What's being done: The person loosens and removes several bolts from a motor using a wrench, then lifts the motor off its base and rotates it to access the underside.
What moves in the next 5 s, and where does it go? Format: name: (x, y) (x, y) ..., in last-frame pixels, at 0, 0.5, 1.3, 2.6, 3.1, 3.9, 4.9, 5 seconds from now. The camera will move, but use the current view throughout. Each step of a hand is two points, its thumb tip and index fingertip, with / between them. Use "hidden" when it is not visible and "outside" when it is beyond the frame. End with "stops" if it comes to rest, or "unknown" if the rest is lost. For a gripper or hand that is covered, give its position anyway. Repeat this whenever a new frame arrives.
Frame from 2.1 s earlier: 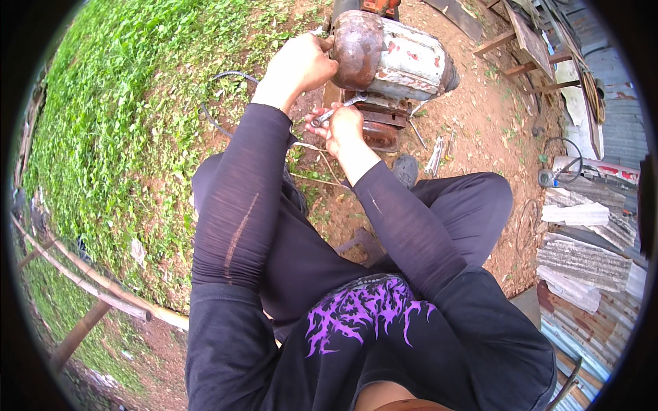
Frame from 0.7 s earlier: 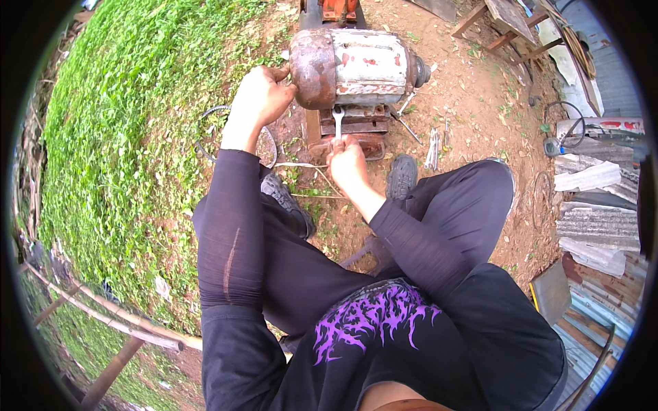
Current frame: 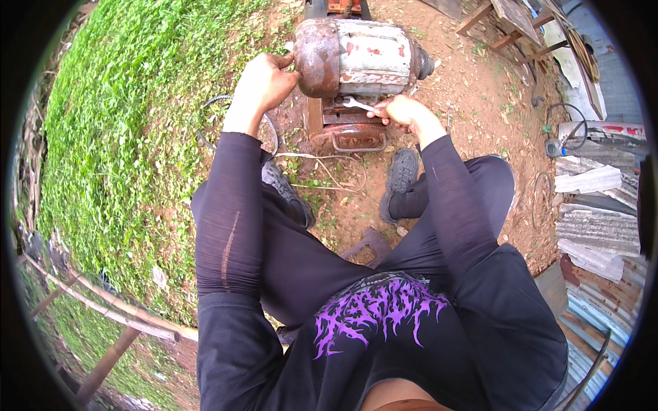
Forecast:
silver combination wrench: (370, 109) (351, 124) (358, 124) (331, 120) (372, 111) (348, 120) (354, 118) (363, 108)
right hand: (376, 111)/(372, 116) (351, 129)/(346, 134) (360, 127)/(355, 134) (327, 124)/(325, 123) (376, 110)/(373, 117) (345, 118)/(339, 119) (355, 118)/(349, 119) (363, 111)/(363, 116)

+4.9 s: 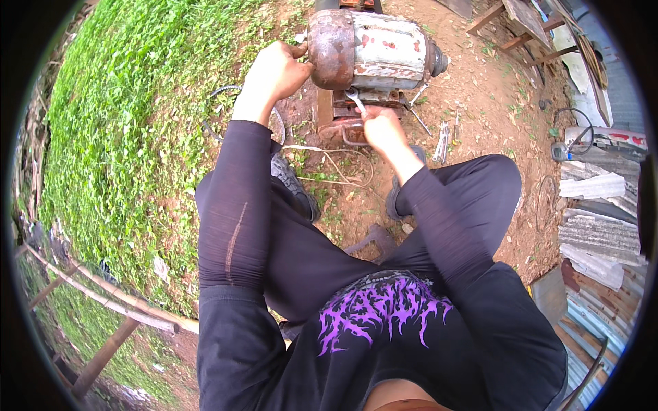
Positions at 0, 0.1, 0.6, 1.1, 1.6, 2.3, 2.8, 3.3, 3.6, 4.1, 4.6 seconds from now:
silver combination wrench: (364, 111) (373, 101) (393, 112) (343, 120) (322, 102) (355, 124) (334, 117) (331, 115) (320, 100) (405, 116) (377, 105)
left hand: (308, 65)/(301, 50) (305, 64)/(299, 51) (306, 66)/(298, 49) (307, 63)/(298, 50) (303, 67)/(300, 53) (306, 66)/(301, 49) (308, 66)/(300, 51) (306, 65)/(299, 50) (301, 70)/(300, 56) (297, 86)/(298, 84) (329, 88)/(339, 92)
right hand: (364, 111)/(358, 112) (372, 105)/(372, 110) (398, 116)/(391, 119) (338, 126)/(333, 127) (316, 104)/(310, 100) (351, 130)/(349, 133) (328, 116)/(327, 120) (328, 112)/(325, 114) (317, 97)/(309, 92) (400, 121)/(396, 123) (370, 109)/(379, 106)

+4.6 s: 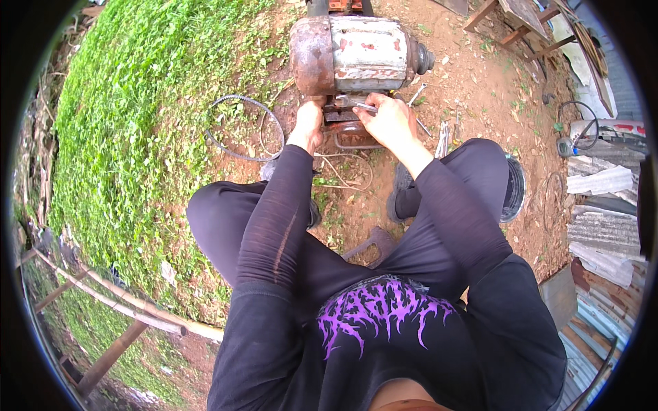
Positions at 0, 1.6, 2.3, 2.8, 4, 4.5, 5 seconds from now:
silver combination wrench: (368, 108) (348, 105) (365, 105) (384, 108) (407, 105) (407, 102) (414, 98)
left hand: (322, 93)/(333, 96) (329, 100)/(336, 101) (324, 97)/(335, 99) (316, 98)/(329, 98) (304, 101)/(316, 104) (304, 97)/(317, 93) (308, 101)/(320, 96)
right hand: (361, 112)/(370, 109) (341, 101)/(351, 93) (353, 103)/(362, 98) (374, 107)/(381, 108) (399, 105)/(402, 112) (402, 103)/(404, 110) (409, 99)/(410, 107)

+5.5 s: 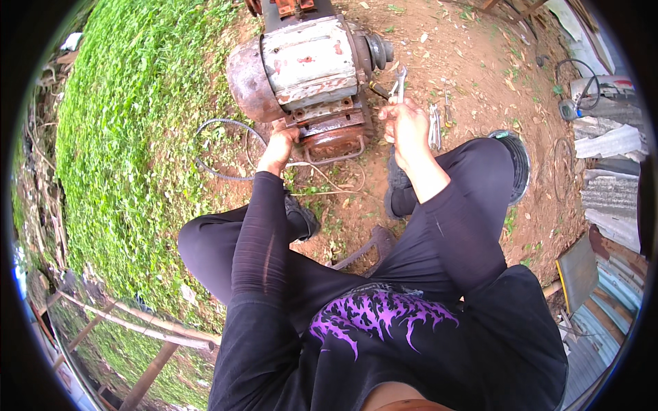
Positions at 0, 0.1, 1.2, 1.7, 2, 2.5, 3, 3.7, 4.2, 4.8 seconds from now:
silver combination wrench: (400, 97) (397, 103) (388, 113) (462, 67) (456, 53) (464, 62) (468, 69) (469, 71) (471, 72) (473, 75)
left hand: (291, 136)/(291, 141) (297, 134)/(299, 127) (383, 142)/(390, 133) (369, 57)/(379, 22) unknown
right hand: (392, 102)/(385, 101) (388, 104)/(383, 103) (382, 118)/(376, 114) (455, 63)/(447, 59) (448, 56)/(437, 52) (464, 63)/(453, 58) (463, 67)/(457, 60) (464, 66)/(461, 62) (467, 69)/(462, 64) (469, 71)/(464, 67)

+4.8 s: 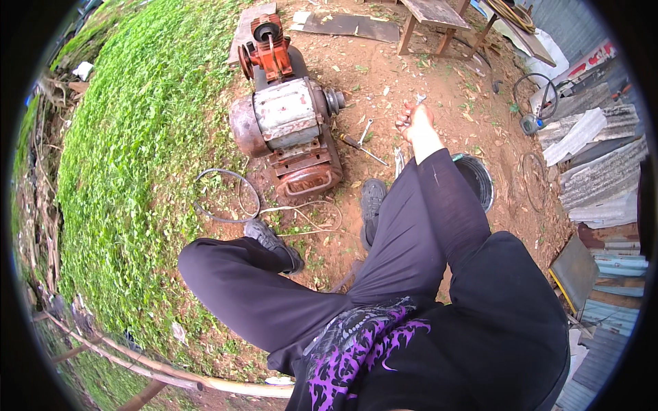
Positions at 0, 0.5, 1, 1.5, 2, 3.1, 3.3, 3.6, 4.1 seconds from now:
rusty white electric motor: (280, 115) (280, 115) (280, 115) (280, 115) (287, 110) (280, 124) (282, 135) (283, 129) (290, 136)
left hand: (283, 292)/(283, 283) (264, 285)/(265, 267) unknown
right hand: (410, 105)/(405, 103) (410, 104)/(406, 101) (415, 97)/(408, 95) (406, 171)/(403, 172) (405, 172)/(407, 175) (297, 106)/(302, 121) (298, 108)/(304, 121) (294, 106)/(303, 115) (312, 119)/(320, 134)

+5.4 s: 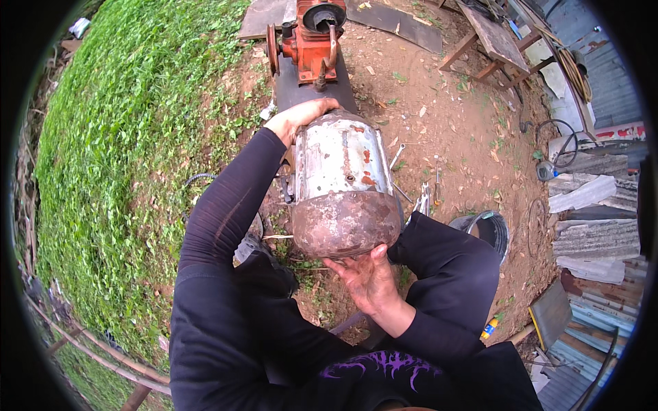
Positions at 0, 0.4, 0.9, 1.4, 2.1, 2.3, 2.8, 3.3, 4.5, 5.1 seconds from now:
rusty white electric motor: (343, 183) (342, 183) (321, 206) (323, 171) (355, 132) (351, 140) (355, 134) (361, 140) (336, 149) (284, 175)
left hand: (338, 108)/(347, 117) (301, 107)/(315, 116) (251, 134)/(271, 139) (209, 165)/(231, 151) (250, 144)/(268, 135) (251, 156)/(268, 147) (252, 156)/(267, 153) (260, 154)/(275, 141) (256, 155)/(272, 145) (115, 195)/(129, 192)
right hand: (383, 249)/(357, 230) (417, 226)/(371, 210) (420, 222)/(373, 209) (435, 139)/(375, 149) (421, 97)/(393, 106) (410, 104)/(384, 115) (411, 103)/(388, 113) (416, 110)/(391, 120) (409, 113)/(385, 128) (459, 215)/(456, 210)

